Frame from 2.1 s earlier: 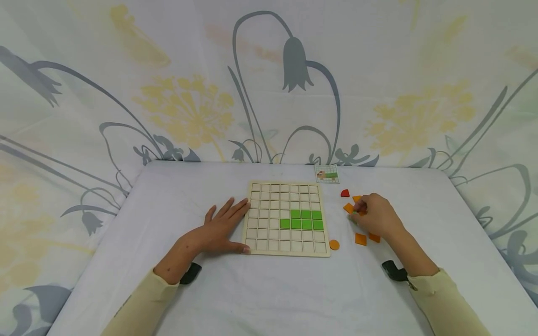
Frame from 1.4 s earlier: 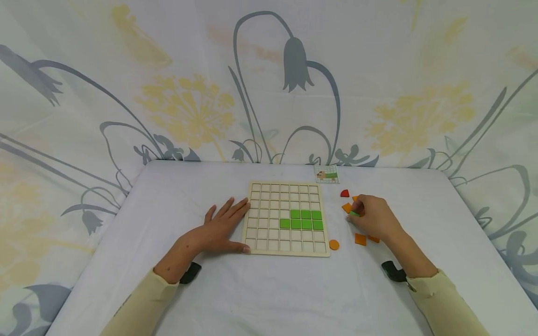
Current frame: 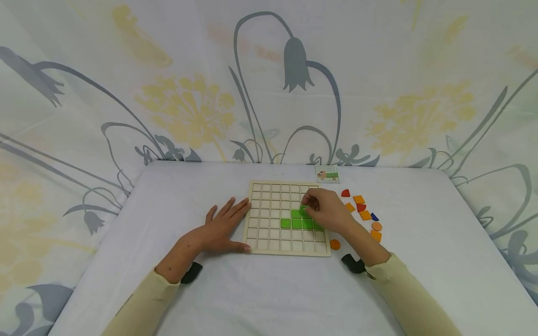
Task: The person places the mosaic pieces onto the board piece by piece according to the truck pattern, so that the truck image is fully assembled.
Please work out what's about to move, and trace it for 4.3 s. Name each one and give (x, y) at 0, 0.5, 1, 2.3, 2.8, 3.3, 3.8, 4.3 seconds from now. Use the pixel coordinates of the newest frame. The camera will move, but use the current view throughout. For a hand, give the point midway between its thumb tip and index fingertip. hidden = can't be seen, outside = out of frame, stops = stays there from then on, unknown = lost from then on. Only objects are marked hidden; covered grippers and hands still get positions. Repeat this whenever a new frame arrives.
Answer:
green square tile: (303, 209) (288, 208) (285, 213) stops
orange square tile: (350, 207) (350, 207) (350, 207) hidden hidden hidden (341, 208) (314, 212)
right hand: (306, 207) (292, 205) (288, 210) (334, 204) (346, 205) (345, 206) (339, 206) (315, 208)

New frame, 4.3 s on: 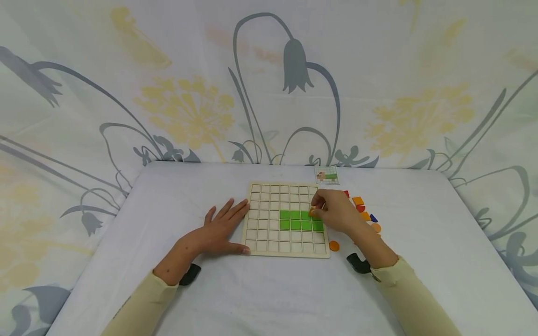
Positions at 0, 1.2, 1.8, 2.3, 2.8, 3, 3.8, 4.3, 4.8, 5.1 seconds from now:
orange square tile: (313, 213) (273, 221) stops
orange square tile: (358, 201) (358, 201) (358, 201) (358, 201) (358, 201) (358, 201) (356, 198) (355, 197) (335, 199) (320, 201)
right hand: (314, 209) (275, 216) (275, 218) (277, 220) (303, 214) (318, 208) (357, 199) (354, 197) (337, 197) (322, 199)

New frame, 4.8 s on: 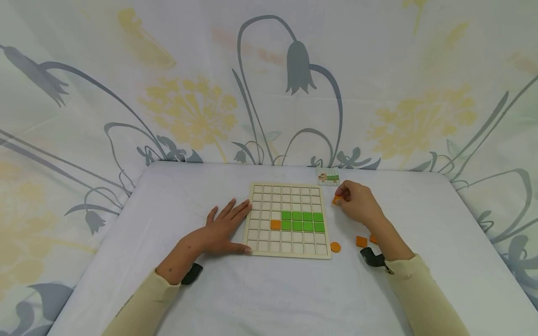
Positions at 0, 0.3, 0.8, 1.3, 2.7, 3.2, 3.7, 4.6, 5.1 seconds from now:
orange square tile: (337, 200) (322, 202) (297, 206) (279, 208) (276, 215) stops
orange square tile: (361, 242) (361, 242) (361, 242) (361, 242) (361, 242) hidden hidden (355, 236) (330, 226)
right hand: (339, 199) (324, 200) (298, 204) (281, 206) (288, 214) (320, 218) (349, 230) (353, 238) (330, 227)

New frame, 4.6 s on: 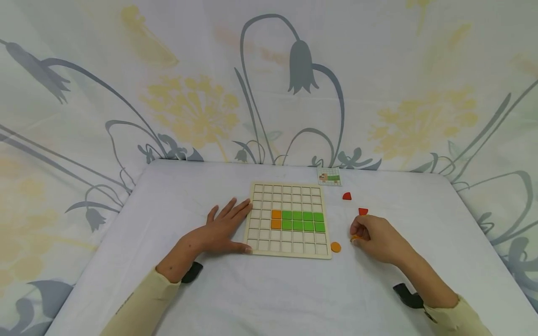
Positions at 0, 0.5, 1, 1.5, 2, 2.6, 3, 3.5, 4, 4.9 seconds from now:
orange square tile: (356, 236) (330, 226) (308, 215) (288, 205) (276, 203) stops
right hand: (353, 238) (331, 227) (307, 214) (289, 203) (278, 199) (279, 202) (296, 203) (337, 208) (361, 213) (365, 220)

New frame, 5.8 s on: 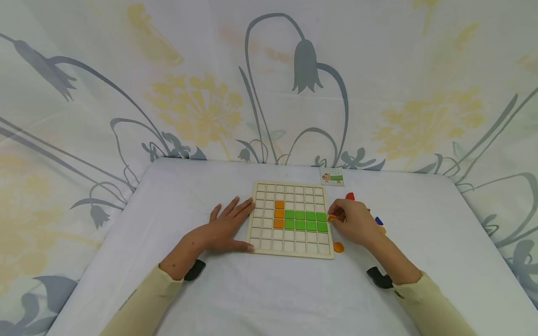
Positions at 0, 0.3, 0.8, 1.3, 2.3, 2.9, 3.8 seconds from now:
orange square tile: (333, 217) (315, 216) (284, 216) (267, 218) (268, 223) stops
right hand: (332, 218) (313, 217) (286, 214) (271, 215) (283, 218) (328, 221) (377, 236)

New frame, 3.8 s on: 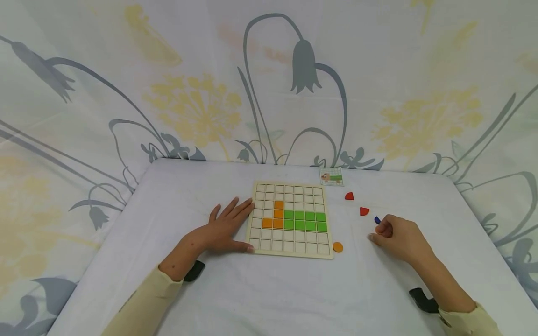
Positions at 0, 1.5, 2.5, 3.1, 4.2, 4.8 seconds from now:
orange square tile: hidden (340, 228) (270, 217) (256, 219) stops
right hand: (376, 235) (340, 228) (273, 215) (260, 215) (304, 198) (347, 186)

